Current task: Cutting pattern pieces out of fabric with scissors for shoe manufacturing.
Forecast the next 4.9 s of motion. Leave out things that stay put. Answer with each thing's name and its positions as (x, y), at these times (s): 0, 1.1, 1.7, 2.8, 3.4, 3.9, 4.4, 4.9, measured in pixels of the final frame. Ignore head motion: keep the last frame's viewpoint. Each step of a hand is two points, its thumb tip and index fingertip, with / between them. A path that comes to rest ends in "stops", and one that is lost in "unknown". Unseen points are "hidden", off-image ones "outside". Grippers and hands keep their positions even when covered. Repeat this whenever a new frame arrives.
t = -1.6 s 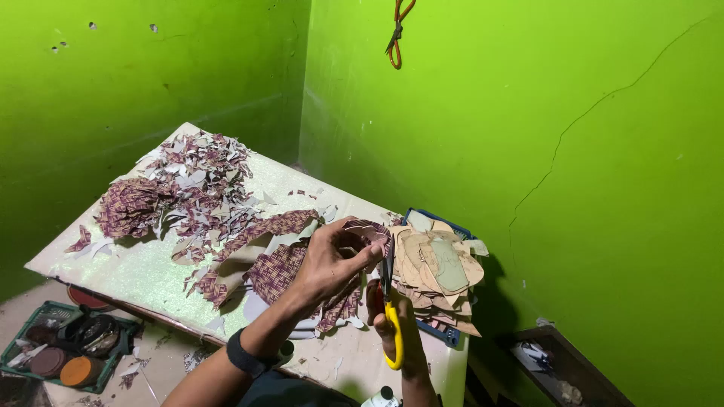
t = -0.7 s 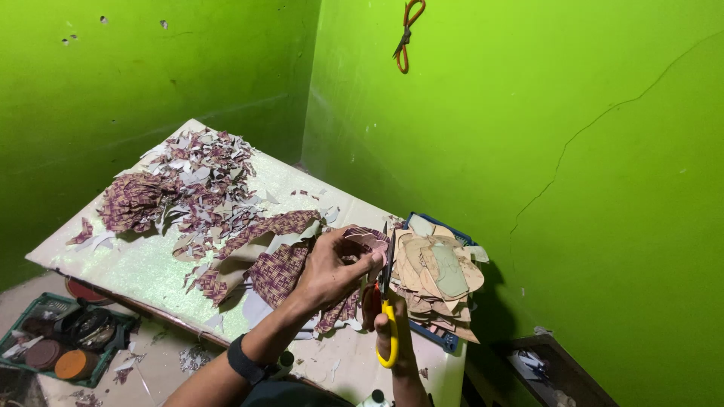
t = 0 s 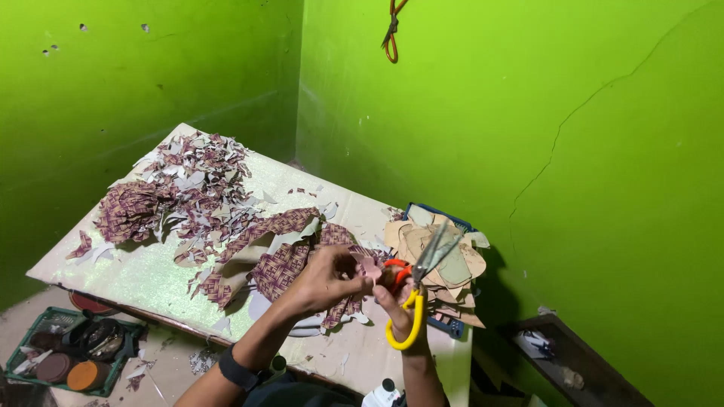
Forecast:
scissors with yellow and red handles: (415, 278) (370, 291) (334, 253) (297, 247) (291, 237) (303, 242) (318, 238) (324, 244)
small pink pattern template: (371, 270) (351, 220) (314, 187) (297, 208) (290, 203) (283, 199) (283, 219) (288, 204)
small purple patterned fabric piece: (361, 263) (346, 212) (312, 179) (301, 196) (297, 190) (285, 188) (285, 210) (290, 195)
left hand: (366, 281)/(363, 272) (346, 224)/(346, 223) (312, 194)/(312, 194) (295, 210)/(291, 207) (288, 206)/(282, 203) (280, 202)/(273, 200) (275, 214)/(278, 208) (286, 202)/(290, 199)
right hand: (378, 290)/(384, 277) (357, 307)/(370, 283) (327, 270)/(323, 269) (267, 257)/(288, 265) (258, 251)/(283, 256) (276, 247)/(290, 258) (293, 233)/(307, 231) (295, 240)/(308, 244)

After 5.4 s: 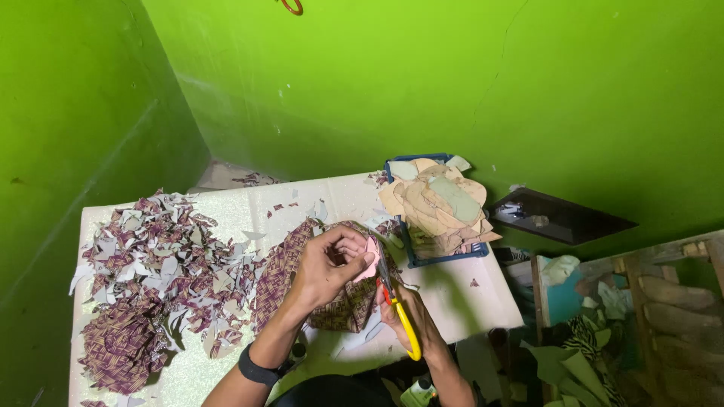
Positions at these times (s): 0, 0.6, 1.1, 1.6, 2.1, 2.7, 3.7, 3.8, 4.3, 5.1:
small pink pattern template: (371, 257) (364, 258) (363, 261) (371, 261) (372, 267) (378, 273) (376, 273) (377, 272) (364, 268) (354, 287)
small purple patterned fabric piece: (362, 246) (355, 247) (354, 250) (363, 250) (365, 256) (371, 262) (369, 260) (369, 260) (356, 257) (346, 278)
left hand: (370, 258)/(365, 250) (365, 259)/(357, 248) (363, 262)/(358, 251) (371, 260)/(365, 249) (371, 267)/(368, 254) (378, 274)/(375, 261) (376, 272)/(374, 256) (377, 273)/(375, 257) (364, 265)/(365, 243) (351, 276)/(348, 271)
right hand: (384, 310)/(383, 305) (393, 315)/(383, 309) (389, 316)/(381, 308) (394, 312)/(381, 310) (391, 312)/(381, 305) (398, 316)/(382, 307) (397, 314)/(380, 310) (399, 314)/(379, 310) (381, 298)/(396, 298) (402, 301)/(396, 289)

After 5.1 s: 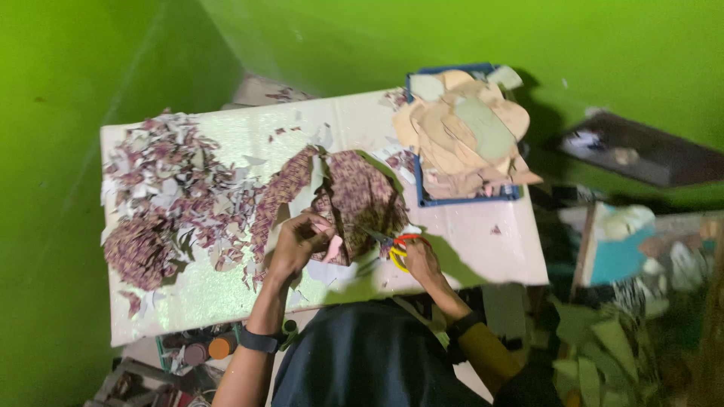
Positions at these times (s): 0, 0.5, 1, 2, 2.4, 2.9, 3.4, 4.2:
small pink pattern template: (334, 244) (356, 267) (285, 294) (135, 350) (133, 320) (131, 286) (129, 256) (211, 337)
small purple patterned fabric piece: (325, 234) (349, 274) (285, 299) (151, 352) (126, 274) (138, 245) (132, 248) (132, 248)
left hand: (331, 232)/(330, 226) (357, 267)/(343, 267) (295, 325)/(274, 292) (138, 353)/(127, 321) (86, 294)/(86, 289) (91, 243)/(81, 239) (102, 277)/(105, 273) (191, 336)/(199, 329)
right hand: (409, 254)/(405, 241) (366, 280)/(358, 263) (319, 301)/(312, 296) (128, 350)/(140, 343) (124, 268)/(129, 264) (139, 230)/(153, 209) (140, 256)/(142, 249) (283, 320)/(285, 318)

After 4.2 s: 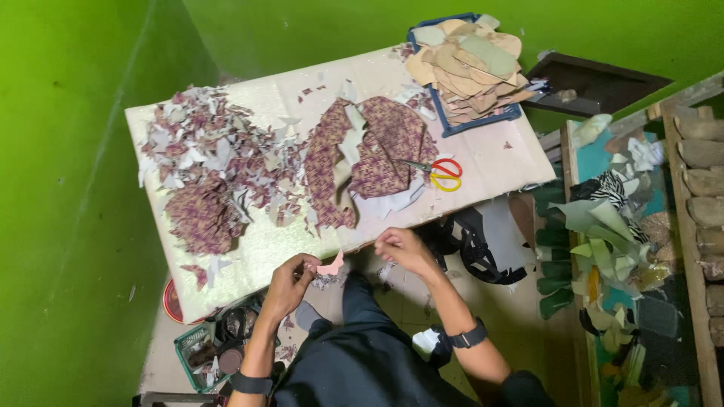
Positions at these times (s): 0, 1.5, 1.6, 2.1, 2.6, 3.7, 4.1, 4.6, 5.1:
scissors with yellow and red handles: (432, 170) (447, 163) (445, 153) (435, 140) (430, 152) (439, 110) (411, 129) (432, 125) (453, 111)
small pink pattern template: (331, 266) (426, 167) (426, 165) (407, 167) hidden hidden hidden hidden hidden
large purple patterned fabric sheet: (368, 153) (368, 153) (368, 153) (368, 153) (365, 145) (363, 102) (366, 132) (348, 128) (357, 136)
left hand: (314, 268)/(317, 263) (412, 173)/(409, 173) (414, 167)/(411, 169) (380, 149)/(371, 144) (332, 123)/(333, 120) (303, 116)/(304, 115) (355, 151)/(352, 146) (276, 132)/(282, 117) (276, 143)/(271, 161)
right hand: (379, 246)/(378, 246) (442, 176)/(442, 178) (440, 165)/(435, 170) (413, 159)/(416, 152) (414, 171)/(421, 166) (413, 137)/(428, 118) (409, 137)/(409, 127) (421, 130)/(430, 116) (441, 120)/(444, 115)

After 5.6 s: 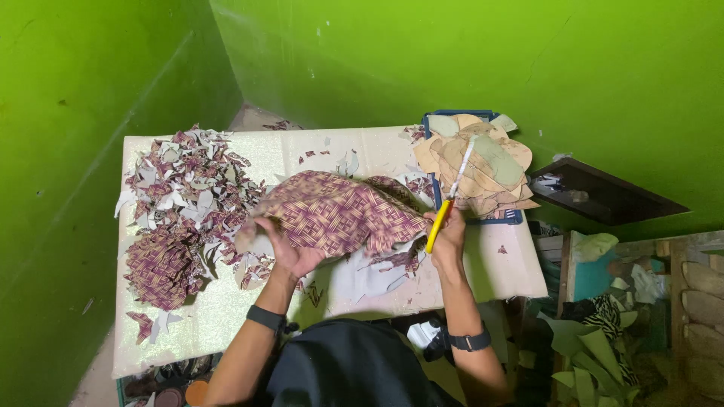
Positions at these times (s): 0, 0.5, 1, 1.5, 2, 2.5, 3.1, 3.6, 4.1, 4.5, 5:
scissors with yellow and red handles: (449, 200) (446, 214) (425, 210) (378, 209) (371, 213) (391, 230) (393, 225) (386, 226) (378, 219) (387, 222) (399, 220)
small pink pattern template: hidden hidden hidden (388, 232) (377, 237) (367, 241) (367, 245) (365, 242) (355, 230) (347, 220) (370, 230)
large purple patterned fabric sheet: (342, 213) (340, 219) (335, 215) (325, 214) (322, 214) (324, 214) (331, 214) stops
left hand: (259, 216)/(317, 201) (309, 219)/(326, 216) (331, 221)/(335, 240) (333, 219)/(342, 224) (345, 232)/(336, 249) (344, 224)/(346, 227) (336, 218)/(353, 235) (361, 252)/(357, 231) (352, 244)/(347, 227) (350, 236)/(343, 220) (362, 243)/(359, 233)
right hand: (428, 217)/(438, 209) (427, 236)/(430, 224) (407, 235)/(415, 221) (374, 240)/(374, 217) (366, 246)/(369, 220) (373, 240)/(380, 230) (375, 243)/(386, 233) (368, 241)/(381, 230) (364, 229)/(379, 223) (371, 227)/(381, 229) (376, 228)/(393, 225)

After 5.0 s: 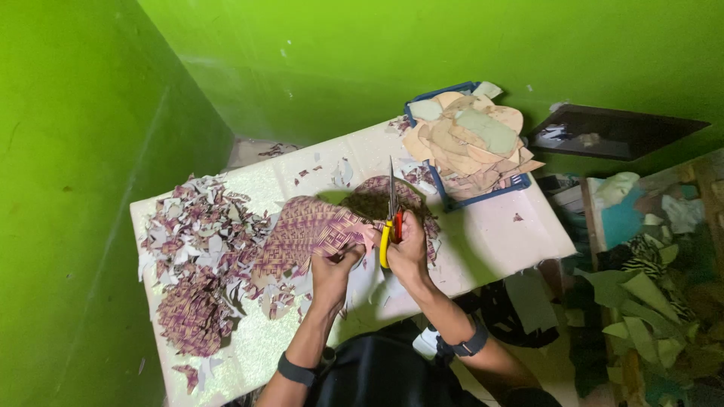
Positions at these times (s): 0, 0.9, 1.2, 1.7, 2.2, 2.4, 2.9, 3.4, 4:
scissors with yellow and red handles: (391, 220) (433, 221) (445, 217) (457, 215) (451, 251) (443, 252) (434, 250) (444, 259) (458, 259)
small pink pattern template: (365, 236) (405, 232) (416, 229) (405, 206) (384, 193) (384, 194) (386, 208) (393, 210) (406, 217)
large purple patterned fabric sheet: (326, 226) (357, 233) (373, 232) (379, 227) (372, 217) (374, 217) (371, 231) (376, 235) (375, 239)
left hand: (360, 251)/(355, 242) (407, 247)/(405, 252) (420, 242)/(417, 247) (411, 218)/(406, 222) (398, 205)/(394, 208) (396, 207)/(389, 205) (401, 222)/(399, 229) (404, 225)/(400, 228) (414, 234)/(410, 242)
right hand: (370, 234)/(387, 226) (413, 235)/(425, 223) (425, 230)/(437, 217) (444, 224)/(452, 221) (454, 258)/(442, 269) (444, 259)/(437, 274) (439, 256)/(426, 272) (452, 267)/(443, 286) (467, 263)/(457, 286)

